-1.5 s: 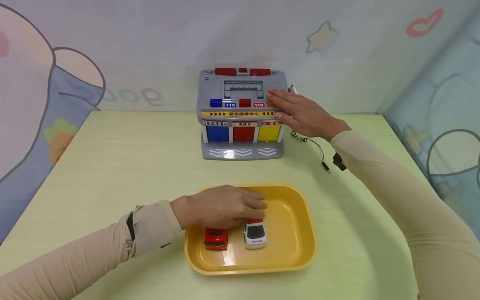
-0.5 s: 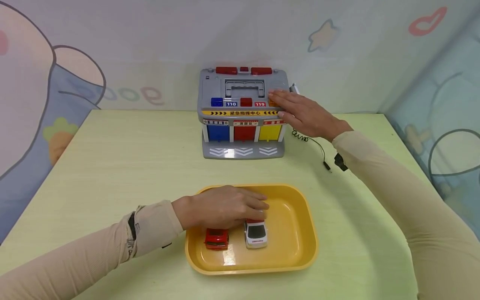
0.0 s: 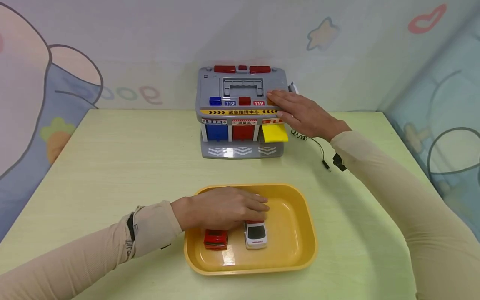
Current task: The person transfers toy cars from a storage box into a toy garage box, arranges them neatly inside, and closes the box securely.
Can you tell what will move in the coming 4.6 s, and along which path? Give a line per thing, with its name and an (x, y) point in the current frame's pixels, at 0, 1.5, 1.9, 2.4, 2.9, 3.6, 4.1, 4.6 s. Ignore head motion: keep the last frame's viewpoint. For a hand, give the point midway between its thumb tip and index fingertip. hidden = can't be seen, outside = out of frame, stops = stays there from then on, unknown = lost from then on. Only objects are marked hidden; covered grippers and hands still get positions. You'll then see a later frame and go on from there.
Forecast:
white toy ambulance: (255, 229) (260, 238) (262, 238) (265, 242) stops
left hand: (256, 215) (261, 223) (262, 224) (264, 231) (268, 236) stops

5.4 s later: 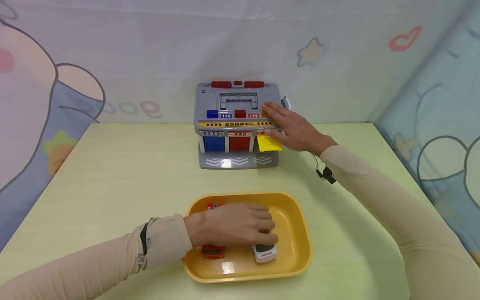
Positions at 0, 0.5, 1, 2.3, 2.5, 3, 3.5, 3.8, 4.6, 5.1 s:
white toy ambulance: (264, 247) (266, 235) (262, 205) (266, 179) (268, 177) (267, 177) (269, 179) (270, 178) (272, 174) (273, 175)
left hand: (264, 236) (265, 224) (259, 197) (264, 177) (265, 179) (264, 183) (267, 185) (266, 184) (265, 176) (266, 176)
right hand: (261, 121) (261, 125) (260, 127) (264, 132) stops

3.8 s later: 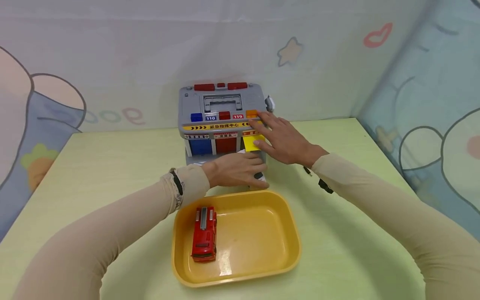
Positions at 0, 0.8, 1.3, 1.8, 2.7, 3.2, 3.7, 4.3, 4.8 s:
left hand: (254, 183) (253, 176) (254, 175) (256, 177) (253, 174) (252, 168) stops

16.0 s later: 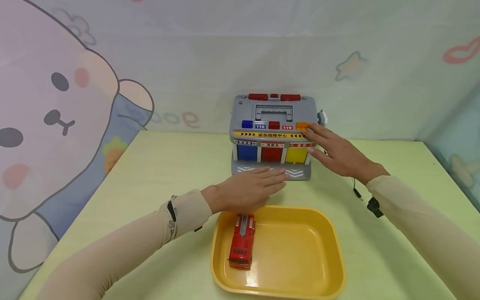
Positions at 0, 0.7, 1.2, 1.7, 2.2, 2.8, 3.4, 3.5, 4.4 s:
red toy fire truck: (242, 241) (242, 241) (242, 241) (242, 241) (239, 250) (248, 251) (256, 253) (258, 253) (261, 260)
left hand: (274, 189) (267, 215) (259, 229) (250, 235) (246, 234) (252, 235) (257, 233) (258, 233) (264, 239)
right hand: (300, 142) (299, 142) (298, 141) (293, 138) (291, 137) (286, 137) (283, 136) (282, 135) unknown

